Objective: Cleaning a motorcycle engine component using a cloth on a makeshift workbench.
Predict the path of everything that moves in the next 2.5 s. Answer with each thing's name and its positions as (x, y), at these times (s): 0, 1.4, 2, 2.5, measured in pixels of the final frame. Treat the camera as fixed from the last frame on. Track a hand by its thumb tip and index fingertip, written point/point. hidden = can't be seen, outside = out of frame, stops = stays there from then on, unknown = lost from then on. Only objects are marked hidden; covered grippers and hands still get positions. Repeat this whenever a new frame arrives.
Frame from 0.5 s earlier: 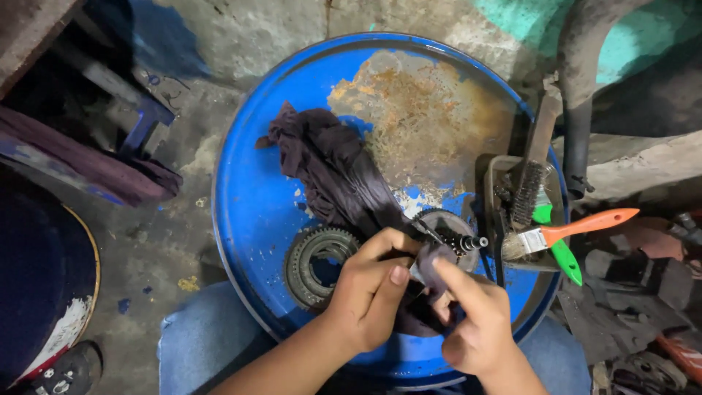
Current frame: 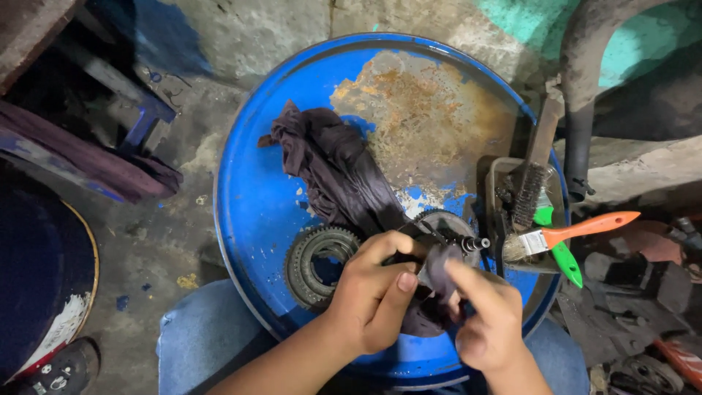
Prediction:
small metal engine component: (421, 272) (414, 240) (417, 257) (420, 289)
left hand: (407, 276)/(413, 295) (386, 247)/(406, 268) (398, 260)/(410, 283) (396, 293)/(430, 306)
right hand: (474, 342)/(446, 265) (443, 348)/(428, 268) (457, 337)/(434, 260) (443, 342)/(436, 272)

